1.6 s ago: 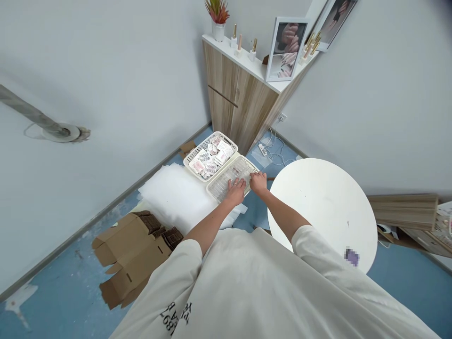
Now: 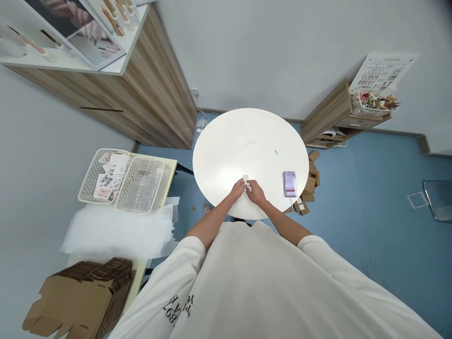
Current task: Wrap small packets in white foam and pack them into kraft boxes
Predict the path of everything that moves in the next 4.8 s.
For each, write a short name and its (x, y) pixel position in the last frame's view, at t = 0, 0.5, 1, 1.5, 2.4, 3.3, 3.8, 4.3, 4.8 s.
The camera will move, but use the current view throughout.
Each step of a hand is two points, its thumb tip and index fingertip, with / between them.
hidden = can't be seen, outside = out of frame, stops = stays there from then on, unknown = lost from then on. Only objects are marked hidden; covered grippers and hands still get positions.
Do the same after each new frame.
left hand: (247, 186)/(246, 179) (239, 189)/(239, 181) (240, 188)/(238, 181) (239, 183)/(239, 181) (237, 190)/(237, 182) (236, 195)/(237, 188) (220, 193)/(221, 187) (189, 203)/(190, 197) (130, 212)/(132, 205)
right hand: (248, 189)/(246, 182) (251, 191)/(248, 184) (249, 187)/(248, 183) (249, 184)/(246, 185) (252, 182)/(249, 180) (253, 192)/(251, 188) (244, 188)/(241, 184) (211, 192)/(206, 190) (150, 201)/(147, 200)

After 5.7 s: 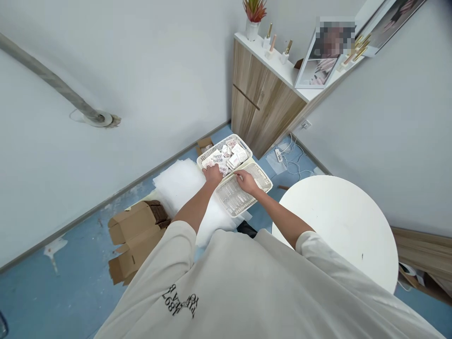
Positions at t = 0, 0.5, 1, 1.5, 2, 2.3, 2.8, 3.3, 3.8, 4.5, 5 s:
card of pink press-on nails: hidden hidden (230, 178) (271, 226) (313, 255) (324, 267) (319, 263) (317, 260) (317, 260) (316, 257) (315, 256)
left hand: (222, 174)/(219, 170) (221, 172)/(219, 170) (226, 178)/(224, 177) (271, 222)/(271, 221) (314, 248)/(316, 244) (312, 257)/(312, 255) (312, 265)/(312, 258) (313, 252)/(314, 246) (320, 253)/(320, 241) (309, 258)/(315, 252) (301, 268)/(311, 264)
right hand: (238, 177)/(232, 174) (240, 177)/(234, 175) (236, 186)/(239, 176) (278, 225)/(275, 219) (316, 263)/(314, 262) (326, 274)/(325, 275) (321, 273)/(318, 270) unknown

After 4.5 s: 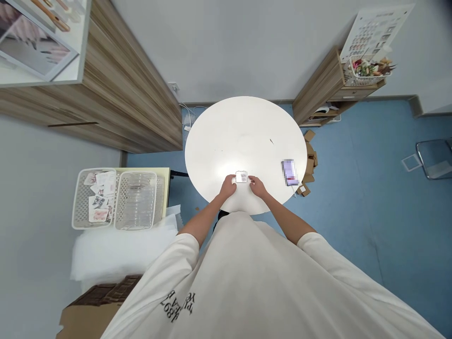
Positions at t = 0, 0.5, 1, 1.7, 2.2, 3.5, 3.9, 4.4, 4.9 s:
small clear plastic case: (242, 177) (241, 176) (227, 175) (217, 171) stops
card of pink press-on nails: (242, 178) (241, 177) (227, 176) (217, 172) stops
left hand: (234, 186)/(237, 176) (236, 198)/(242, 186) (222, 195)/(228, 183) (211, 194)/(219, 181) (216, 209)/(220, 193) (166, 267)/(163, 253) (158, 269)/(157, 254) (158, 271)/(160, 257) (158, 271)/(160, 257)
right hand: (251, 185)/(248, 176) (249, 192)/(245, 181) (236, 192)/(232, 180) (226, 193)/(223, 177) (231, 208)/(229, 191) (183, 253)/(181, 243) (172, 260)/(171, 249) (172, 259)/(174, 247) (164, 261)/(166, 251)

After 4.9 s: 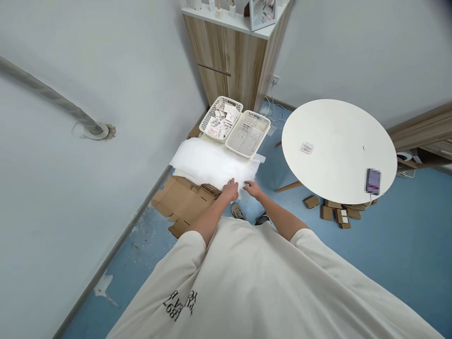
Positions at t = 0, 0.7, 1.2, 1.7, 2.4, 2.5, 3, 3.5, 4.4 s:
white foam sheet: hidden (216, 168) (216, 168) (216, 167) (216, 168) (219, 168) (248, 170) (280, 170) (315, 162)
left hand: (235, 191)/(238, 184) (236, 192)/(238, 184) (237, 192)/(238, 184) (236, 192)/(238, 184) (237, 188)/(239, 182) (238, 186)/(240, 180) (252, 181)/(256, 174) (283, 172)/(285, 167) (314, 167)/(312, 166)
right hand: (244, 187)/(243, 183) (248, 185)/(252, 179) (255, 186)/(257, 179) (253, 185)/(252, 181) (249, 180)/(248, 175) (253, 177)/(251, 173) (288, 172)/(284, 166) (325, 166)/(319, 159) (345, 151)/(339, 148)

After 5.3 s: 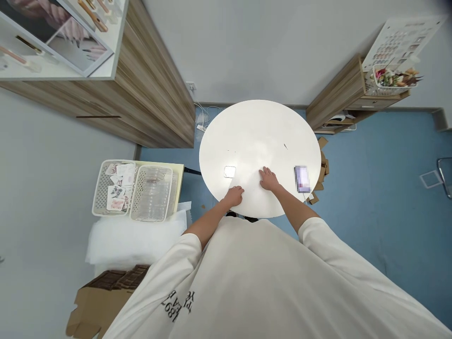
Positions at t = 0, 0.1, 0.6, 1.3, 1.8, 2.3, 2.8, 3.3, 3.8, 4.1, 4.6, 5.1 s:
small clear plastic case: (230, 171) (230, 171) (230, 171) (233, 171) (254, 176) (254, 178) (253, 179) (253, 180) (255, 179) hidden hidden hidden
card of pink press-on nails: hidden hidden hidden (234, 171) (244, 174) (255, 178) (253, 179) hidden hidden hidden hidden hidden
white foam sheet: (249, 177) (251, 176) (253, 172) (254, 171) (254, 171) (254, 170) stops
left hand: (240, 197)/(245, 192) (241, 198)/(247, 192) (245, 189)/(249, 181) (231, 177)/(235, 169) (253, 181)/(258, 174) (252, 184)/(257, 176) (251, 185)/(251, 178) (245, 177)/(246, 176) (249, 186)/(255, 177) (248, 185)/(255, 177) (249, 188)/(253, 179) (249, 186)/(250, 184)
right hand: (262, 181)/(259, 171) (262, 181)/(261, 171) (259, 194)/(255, 185) (259, 197)/(255, 191) (259, 196)/(255, 191) (260, 195)/(257, 195) (261, 184)/(259, 184) (261, 180)/(261, 180) (263, 177)/(261, 179) (263, 179)/(261, 175) (259, 187)/(253, 182) (257, 186)/(255, 185)

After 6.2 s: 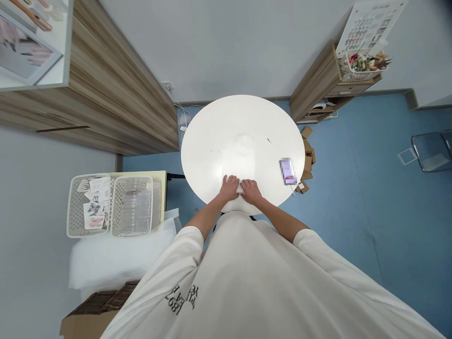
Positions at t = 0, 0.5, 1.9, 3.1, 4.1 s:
white foam sheet: (239, 166) (237, 165) (237, 170) (235, 173) (230, 176)
left hand: (238, 193)/(240, 180) (236, 184)/(237, 181) (236, 193)/(239, 182) (233, 198)/(241, 189) (225, 190)/(219, 187)
right hand: (243, 193)/(240, 185) (243, 184)/(241, 181) (253, 193)/(252, 178) (247, 186)/(250, 182) (239, 189)/(238, 183)

